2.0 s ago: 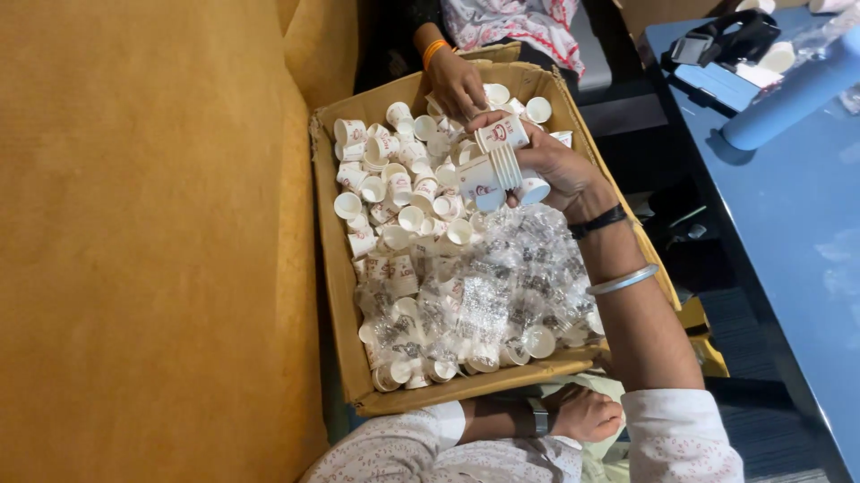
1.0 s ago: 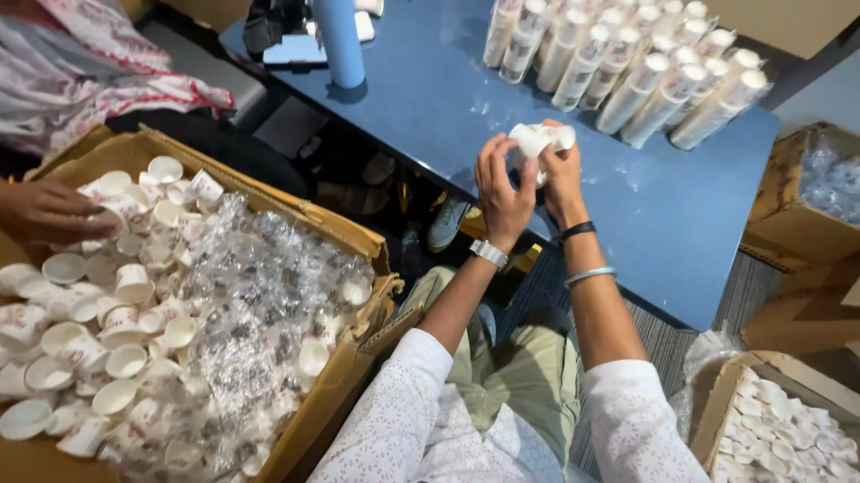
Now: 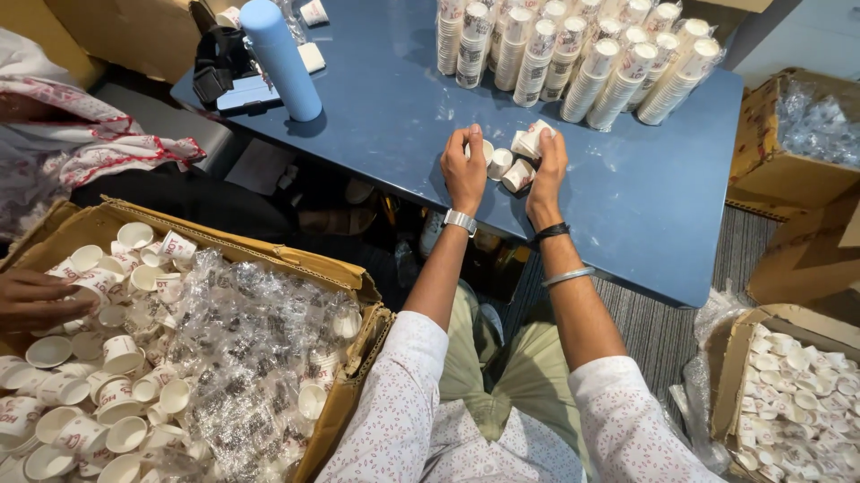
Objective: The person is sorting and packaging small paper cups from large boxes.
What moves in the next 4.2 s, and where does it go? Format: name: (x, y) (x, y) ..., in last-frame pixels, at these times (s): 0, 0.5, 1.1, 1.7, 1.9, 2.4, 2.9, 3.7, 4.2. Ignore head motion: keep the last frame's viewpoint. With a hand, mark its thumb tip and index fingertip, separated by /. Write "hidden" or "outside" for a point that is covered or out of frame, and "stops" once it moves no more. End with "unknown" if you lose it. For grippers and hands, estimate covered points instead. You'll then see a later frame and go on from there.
small white printed paper cup: (540, 134) (542, 142) (583, 155) (594, 195) stops
small white printed paper cup: (517, 176) (517, 176) (541, 178) (569, 169) (574, 176) (591, 170) (573, 178) (576, 168) (607, 176)
left hand: (476, 126)/(475, 138) (514, 140)/(495, 118) (565, 181)/(552, 136) (572, 183)/(571, 132) (571, 186)/(580, 150) (573, 184)/(570, 153) (578, 199)/(574, 169) (587, 185)/(574, 156) (577, 192)/(561, 144)
right hand: (546, 131)/(533, 129) (560, 131)/(547, 136) (606, 143)/(592, 139) (587, 176)/(594, 164) (566, 193)/(572, 183) (602, 181)/(605, 173) (591, 182)/(591, 175) (596, 189)/(603, 171) (618, 190)/(618, 182)

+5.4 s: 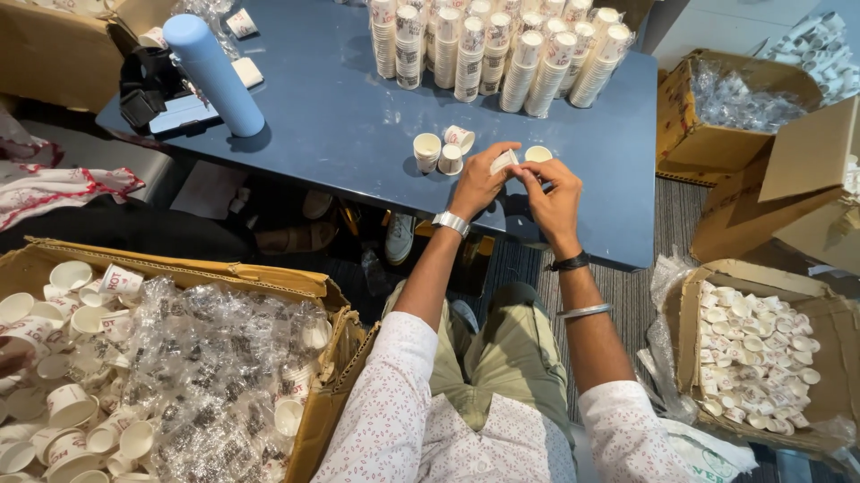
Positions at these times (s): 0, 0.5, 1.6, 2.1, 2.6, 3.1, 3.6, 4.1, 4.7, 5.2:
small white printed paper cup: (450, 160) (450, 160) (450, 160) (450, 160) (450, 160) (450, 160) (471, 143) (531, 141) (537, 162) (537, 162)
small white printed paper cup: (460, 138) (460, 138) (452, 133) (490, 116) (538, 155) hidden hidden hidden hidden hidden
small white printed paper cup: (504, 162) (546, 136) hidden hidden hidden hidden hidden hidden hidden hidden
left hand: (523, 166)/(517, 144) (504, 157)/(496, 125) (510, 168)/(494, 178) (510, 168)/(496, 177) (508, 169)/(499, 172) (512, 170)/(503, 168) (509, 174)/(501, 161) (496, 145)/(490, 157) (495, 147)/(491, 162) (456, 143)/(418, 123)
right hand: (521, 168)/(520, 162) (557, 152)/(557, 145) (471, 135)/(455, 117) (499, 109)/(491, 105) (545, 142)/(541, 138) (483, 153)/(489, 134) (474, 159)/(485, 134) (520, 155)/(526, 128) (533, 172)/(540, 167) (525, 176)/(547, 153)

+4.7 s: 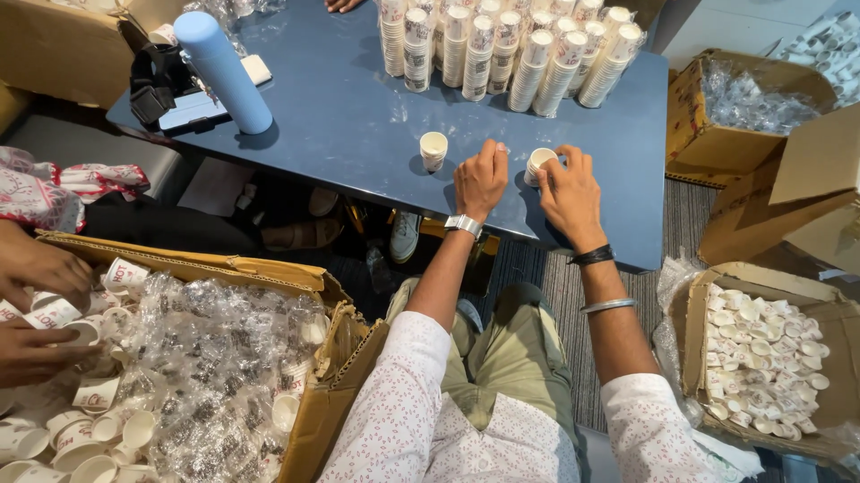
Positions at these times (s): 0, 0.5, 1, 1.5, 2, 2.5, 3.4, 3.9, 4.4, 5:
short stack of nested paper cups: (433, 150) (434, 142) (495, 176) (492, 172) (481, 163) stops
left hand: (501, 145)/(497, 160) (462, 142)/(425, 121) (513, 182)/(511, 157) (510, 176)/(506, 163) (494, 159)/(491, 141) (488, 155)/(483, 148) (486, 157)/(490, 151) (483, 158)/(492, 155) stops
right hand: (539, 171)/(546, 166) (530, 174)/(553, 151) (513, 185)/(513, 173) (558, 166)/(560, 165) (547, 171)/(542, 163) (529, 175)/(524, 165) (536, 165)/(529, 160) (492, 173)/(494, 165) (532, 158)/(530, 150) (489, 169)/(490, 163)

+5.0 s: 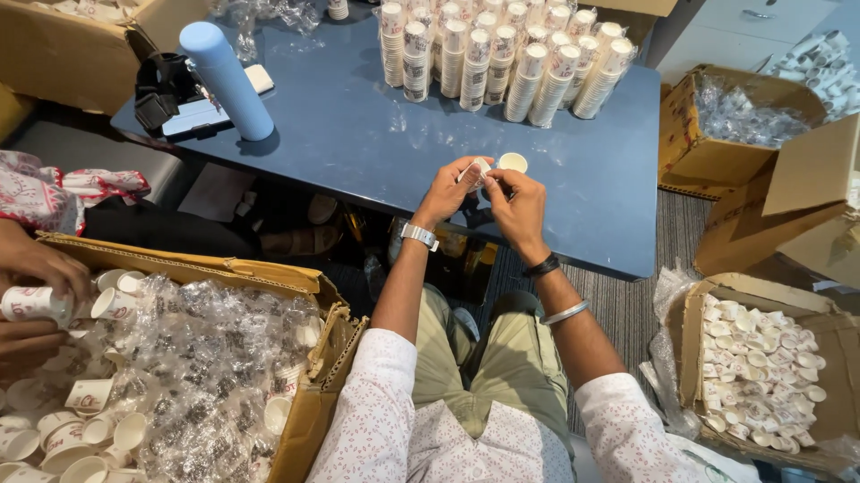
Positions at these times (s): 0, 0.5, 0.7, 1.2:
short stack of nested paper cups: (476, 170) (476, 173) (476, 172) (506, 149)
left hand: (478, 165)/(492, 164) (475, 160)/(490, 160) (473, 160)/(490, 159) (461, 159)/(483, 154)
right hand: (489, 177)/(490, 172) (523, 167)/(525, 163) (515, 175)/(514, 168) (514, 160)/(514, 154)

